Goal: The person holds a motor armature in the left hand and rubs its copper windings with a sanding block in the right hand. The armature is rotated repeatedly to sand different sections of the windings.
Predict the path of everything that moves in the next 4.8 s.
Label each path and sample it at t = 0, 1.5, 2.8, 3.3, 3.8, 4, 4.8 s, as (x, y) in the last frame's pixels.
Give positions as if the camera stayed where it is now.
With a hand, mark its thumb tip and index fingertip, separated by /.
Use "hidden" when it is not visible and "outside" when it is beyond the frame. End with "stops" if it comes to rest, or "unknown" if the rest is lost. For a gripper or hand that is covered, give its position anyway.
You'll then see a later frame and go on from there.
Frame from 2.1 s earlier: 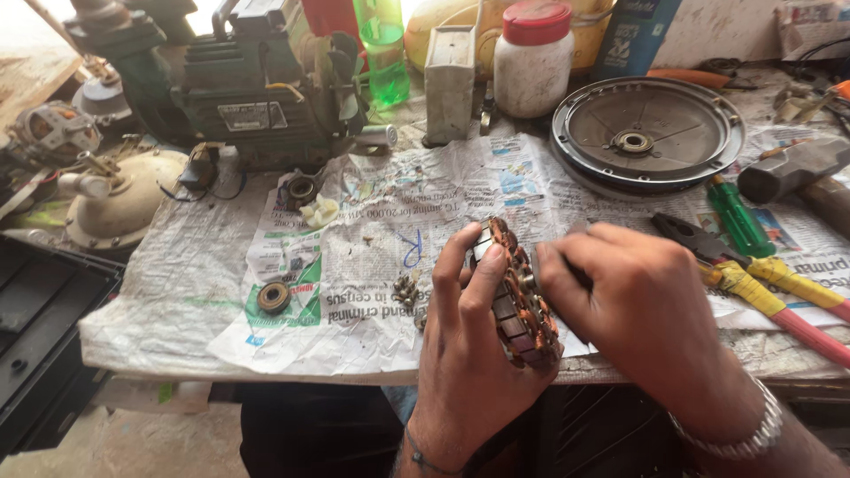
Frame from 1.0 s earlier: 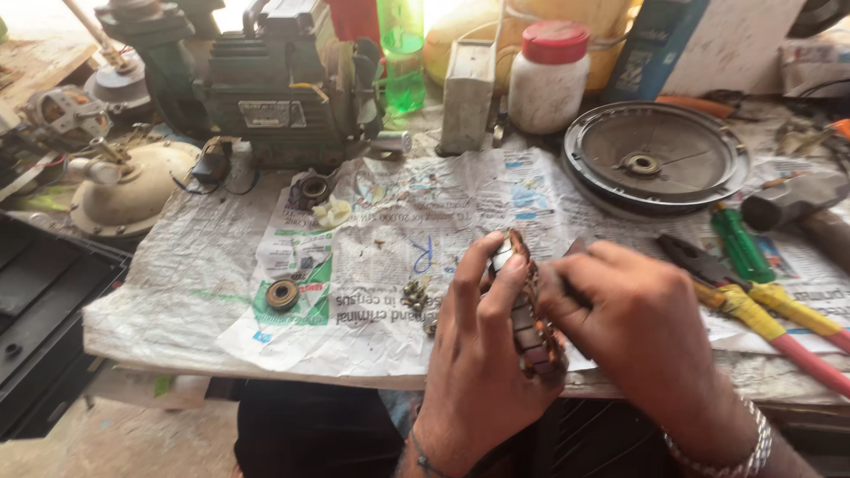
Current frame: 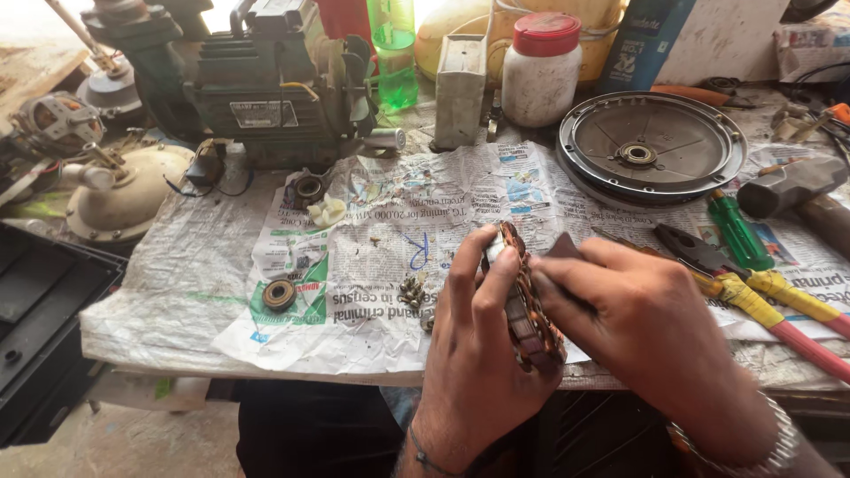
dark brown sandpaper piece: (568, 281) (606, 283) (575, 289) (578, 283) (572, 279) (565, 292) (562, 283)
left hand: (543, 332)/(505, 250) (561, 368)/(500, 250) (556, 352)/(500, 250) (545, 338)/(515, 265) (542, 333)/(514, 265) (544, 343)/(507, 268) (541, 344)/(504, 262)
right hand: (534, 287)/(534, 256) (581, 261)/(577, 237) (550, 272)/(548, 251) (546, 275)/(554, 266) (536, 278)/(546, 270) (537, 286)/(546, 276) (529, 276)/(536, 266)

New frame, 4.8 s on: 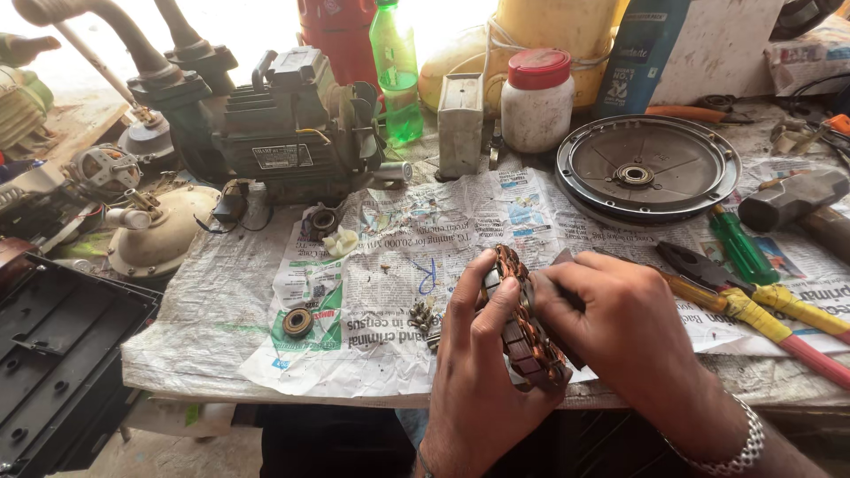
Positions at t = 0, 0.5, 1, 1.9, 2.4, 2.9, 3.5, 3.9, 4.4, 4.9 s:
dark brown sandpaper piece: (568, 303) (567, 303) (571, 307) (578, 315) (579, 313) (575, 309) (579, 323) (575, 314) (583, 321) (584, 323)
right hand: (535, 297)/(542, 287) (532, 296)/(542, 286) (541, 298)/(545, 288) (551, 303)/(556, 294) (552, 304)/(562, 301) (546, 298)/(554, 290) (543, 297)/(550, 287) (550, 301)/(558, 294) (549, 295)/(557, 289) (539, 289)/(546, 281)

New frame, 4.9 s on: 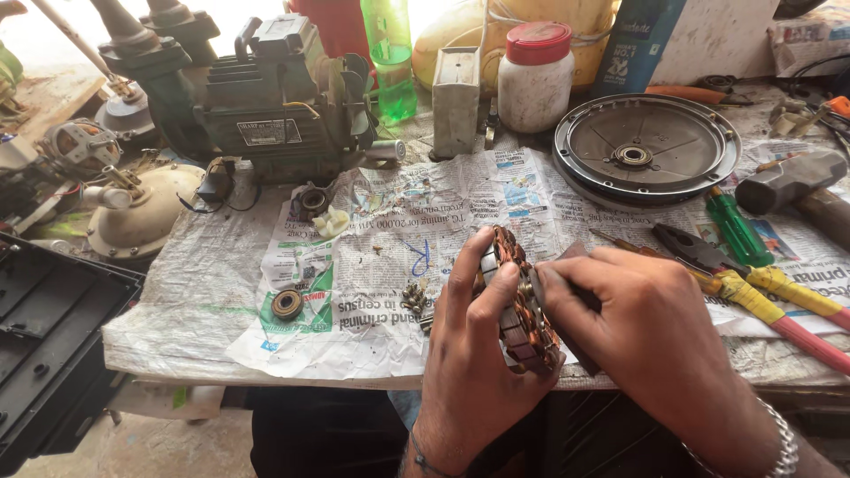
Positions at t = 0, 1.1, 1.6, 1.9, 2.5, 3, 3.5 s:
dark brown sandpaper piece: (579, 305) (567, 297) (563, 303) (564, 298) (555, 298) (567, 310) (569, 292)
right hand: (535, 271)/(541, 263) (543, 286)/(551, 279) (534, 276)/(543, 269) (536, 285)/(543, 275) (532, 279)/(541, 278) (534, 283)/(540, 271) (536, 279)/(551, 282)

